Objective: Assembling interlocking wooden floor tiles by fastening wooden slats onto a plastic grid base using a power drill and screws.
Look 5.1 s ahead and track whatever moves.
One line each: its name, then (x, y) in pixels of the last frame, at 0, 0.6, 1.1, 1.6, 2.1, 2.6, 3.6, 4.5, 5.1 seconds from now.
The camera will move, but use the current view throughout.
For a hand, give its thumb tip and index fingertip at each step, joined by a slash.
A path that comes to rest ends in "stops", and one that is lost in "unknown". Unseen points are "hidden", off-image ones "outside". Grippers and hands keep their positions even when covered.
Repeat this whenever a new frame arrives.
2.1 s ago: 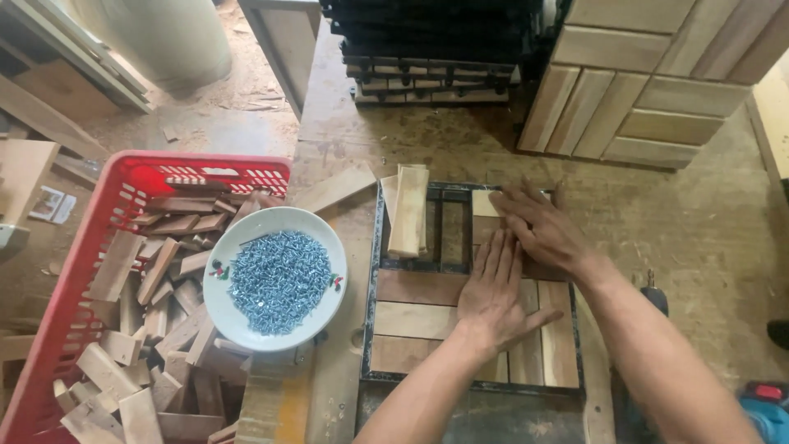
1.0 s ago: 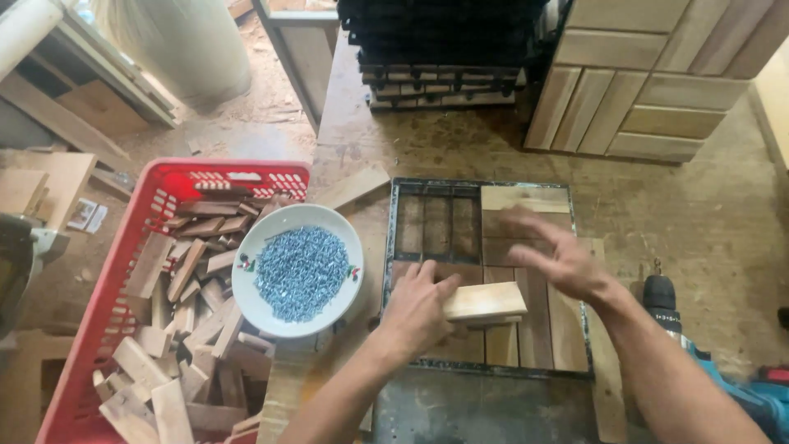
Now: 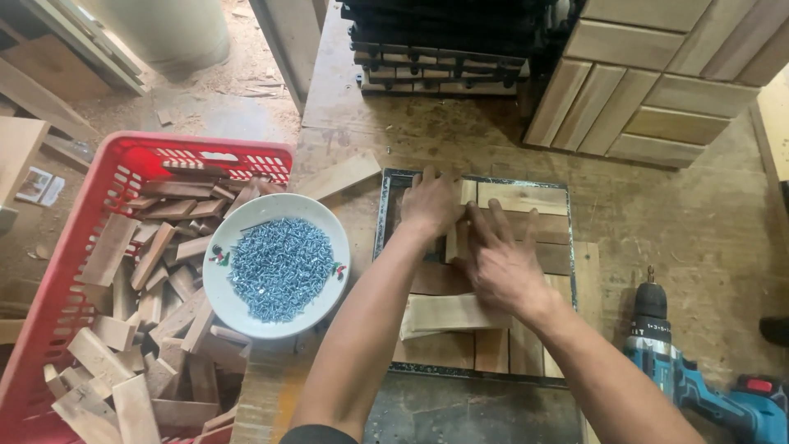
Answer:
pale cream wooden slat: (456, 312) (449, 241) (435, 215) (432, 218) stops
light tan wooden slat: (451, 329) (451, 329) (451, 329) (451, 329) (444, 314) (414, 205) (402, 210) (399, 216) (399, 216)
left hand: (465, 206)/(454, 177) (412, 224)/(400, 195) (444, 200)/(418, 166) (457, 205)/(432, 169) (455, 217)/(428, 169) (372, 183)/(364, 167) (428, 203)/(386, 169) (455, 212)/(444, 181) (499, 394)/(483, 302)
right hand: (466, 261)/(470, 233) (466, 264)/(456, 256) (440, 235)/(448, 229) (438, 238)/(442, 233) (440, 302)/(442, 277) (429, 206)/(427, 202) (425, 240)/(423, 223) (448, 247)/(446, 178) (521, 370)/(551, 288)

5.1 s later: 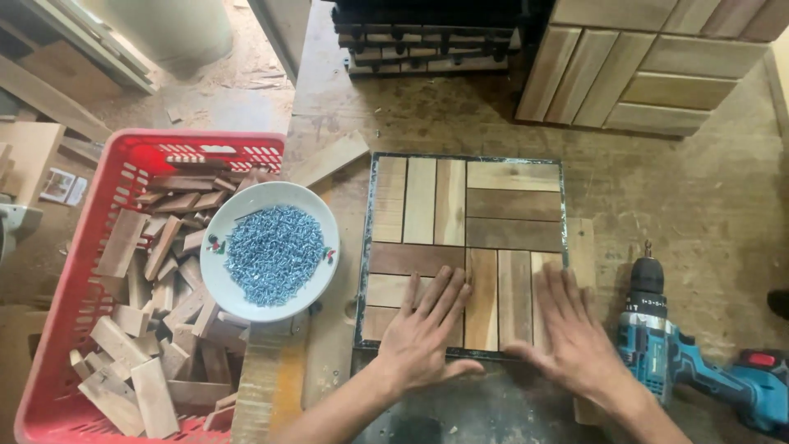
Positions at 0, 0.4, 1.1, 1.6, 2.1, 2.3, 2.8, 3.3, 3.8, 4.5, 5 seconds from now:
left hand: (486, 373)/(468, 283) (485, 357)/(474, 279) (547, 310)/(525, 249) (537, 354)/(528, 249) (477, 398)/(476, 307) (473, 386)/(473, 308) (472, 308)/(435, 228) (460, 194)/(439, 157) (463, 206)/(452, 174) (484, 255)/(458, 201) outside
right hand: (510, 349)/(540, 268) (502, 357)/(574, 278) (560, 269)/(563, 252) (538, 268)/(551, 243) (490, 359)/(493, 303) (484, 359)/(487, 302) (490, 344)/(494, 301) (519, 198)/(539, 174) (483, 202)/(509, 176) (508, 192)/(524, 173) outside

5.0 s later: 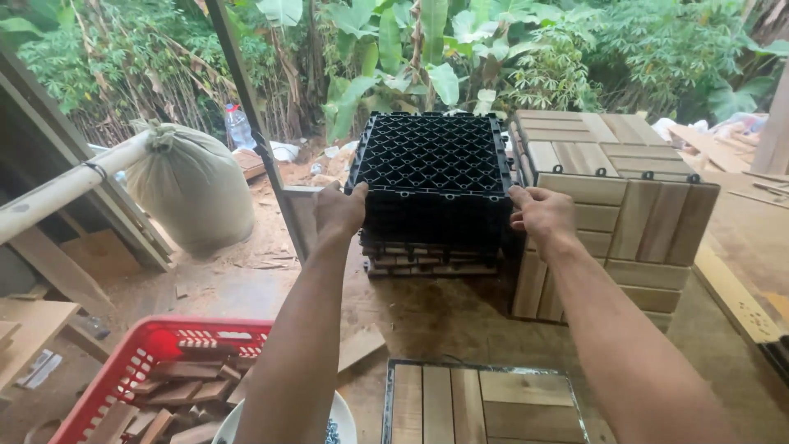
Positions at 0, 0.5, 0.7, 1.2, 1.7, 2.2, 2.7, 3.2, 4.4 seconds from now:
black plastic grid base: (432, 154) (429, 146) (427, 118) (503, 356) outside outside outside outside outside
left hand: (370, 187)/(341, 185) (361, 183)/(349, 185) (362, 194)/(334, 208) (346, 366)/(344, 346) outside (354, 404)/(334, 389) outside outside outside
right hand: (512, 189)/(521, 192) (510, 187)/(518, 182) (514, 212)/(528, 198) (567, 416)/(575, 387) outside outside outside outside outside

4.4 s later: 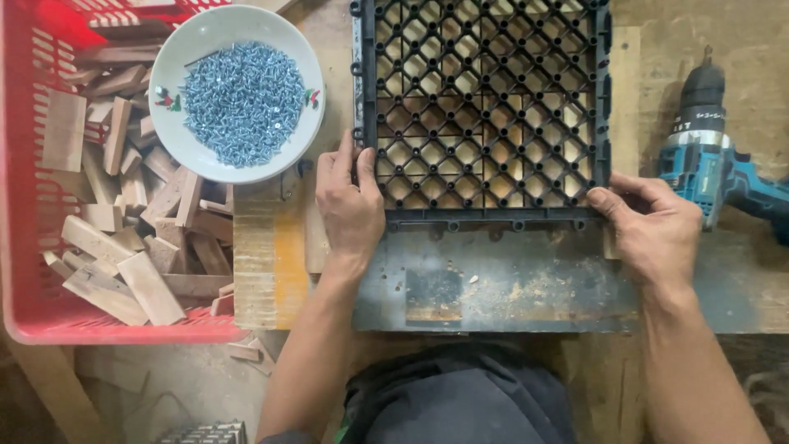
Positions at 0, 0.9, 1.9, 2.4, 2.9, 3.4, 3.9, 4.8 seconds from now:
black plastic grid base: (483, 99) (483, 115) (486, 91) (478, 90) (461, 86) (448, 89) (439, 74) (463, 75)
left hand: (367, 153)/(347, 128) (365, 143)/(353, 128) (365, 109)/(363, 95) (402, 92)/(391, 54) (447, 72)/(434, 21) (452, 78)/(436, 22) (446, 67)/(433, 19) (456, 57)/(375, 3)
right hand: (591, 190)/(610, 174) (588, 182)/(618, 146) (423, 153)/(434, 105) (431, 148)/(436, 103) outside outside outside outside

